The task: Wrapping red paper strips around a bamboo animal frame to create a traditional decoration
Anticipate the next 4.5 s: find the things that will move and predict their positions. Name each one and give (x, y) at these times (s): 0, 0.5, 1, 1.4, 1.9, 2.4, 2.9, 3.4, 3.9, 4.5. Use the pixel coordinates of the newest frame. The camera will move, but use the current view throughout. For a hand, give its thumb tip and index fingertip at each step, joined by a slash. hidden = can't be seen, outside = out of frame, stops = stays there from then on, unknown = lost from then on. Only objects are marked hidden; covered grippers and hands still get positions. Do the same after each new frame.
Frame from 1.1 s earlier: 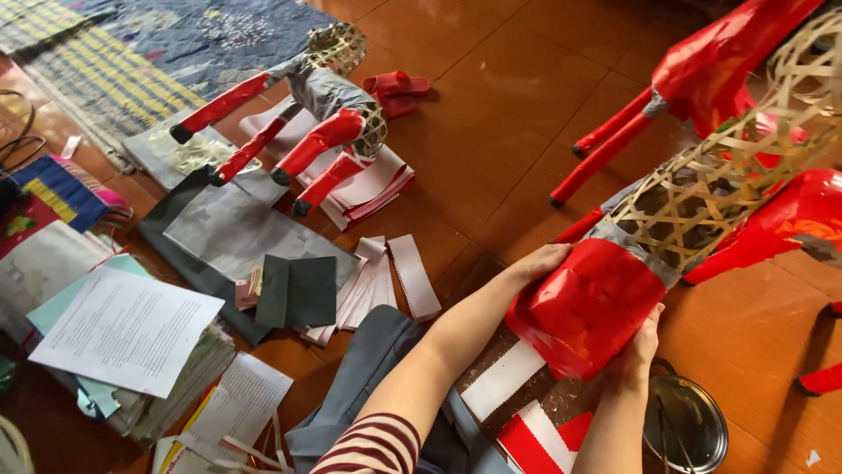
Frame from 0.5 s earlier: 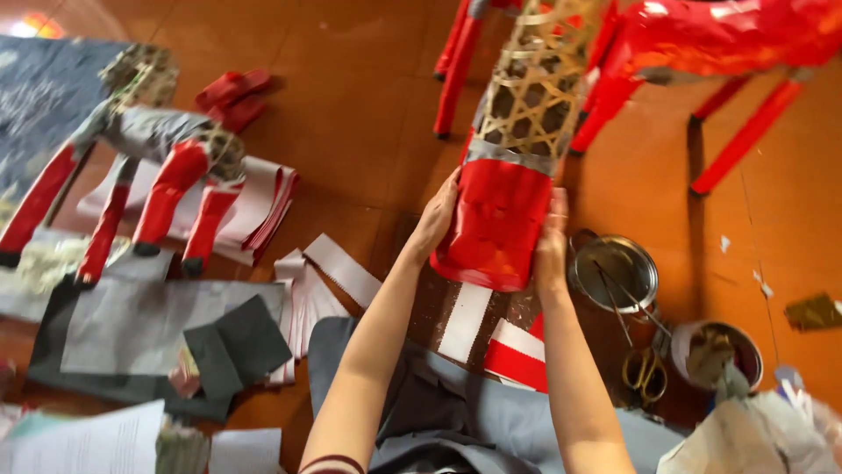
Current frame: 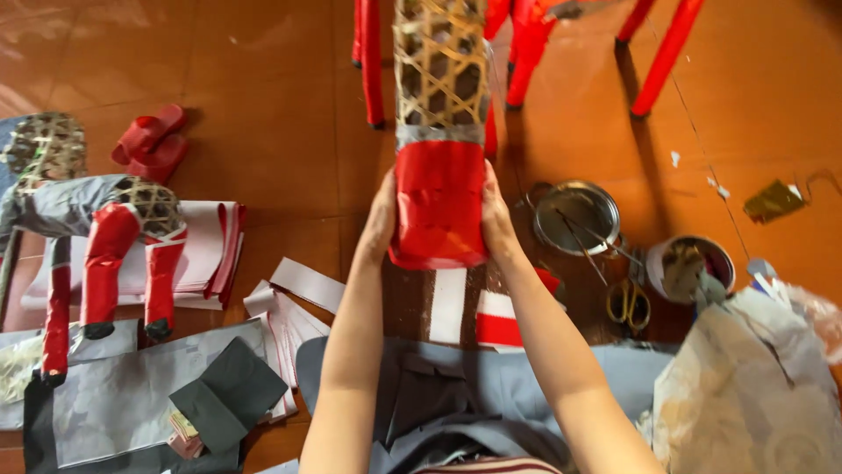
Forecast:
thin glue brush: (584, 252) (579, 231) (554, 246) (562, 257) (462, 300) (484, 355) (497, 345) (462, 287) (472, 287) (604, 244)
left hand: (397, 168)/(411, 156) (410, 290)/(405, 291) (458, 320)/(440, 308) (465, 323)/(458, 318) (459, 320)/(459, 319) (452, 323)/(456, 325) (450, 320)/(455, 323) (450, 326)/(453, 328) (443, 339)/(449, 324) (454, 312)/(447, 314)
right hand: (489, 176)/(484, 158) (569, 257)/(579, 250) (551, 277)/(552, 269) (576, 291)/(568, 287) (487, 300)/(476, 287) (516, 385)/(508, 374) (529, 380)/(516, 361) (470, 301)/(461, 287) (486, 307)/(480, 291) (629, 283)/(623, 276)

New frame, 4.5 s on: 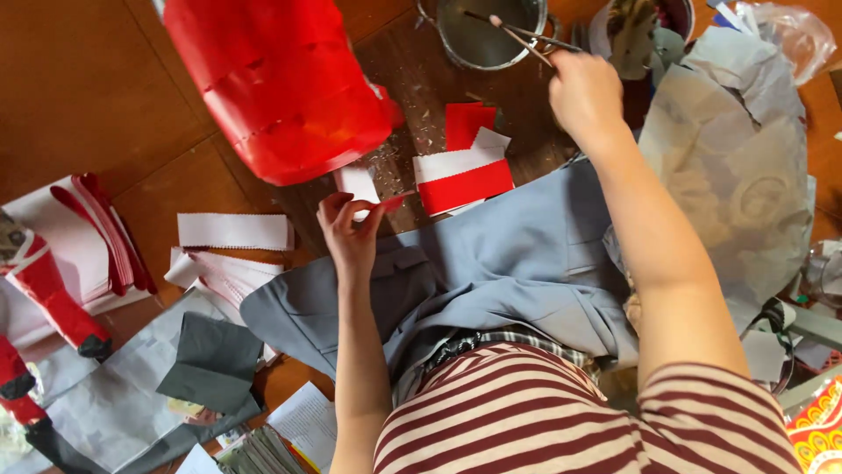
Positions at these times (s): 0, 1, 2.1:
red paper strip with white back: (359, 192) (234, 28) outside
thin glue brush: (525, 43) hidden (497, 29)
left hand: (379, 206)/(371, 211) (109, 75)/(122, 74) (177, 4)/outside
right hand: (566, 85)/(558, 78) outside outside

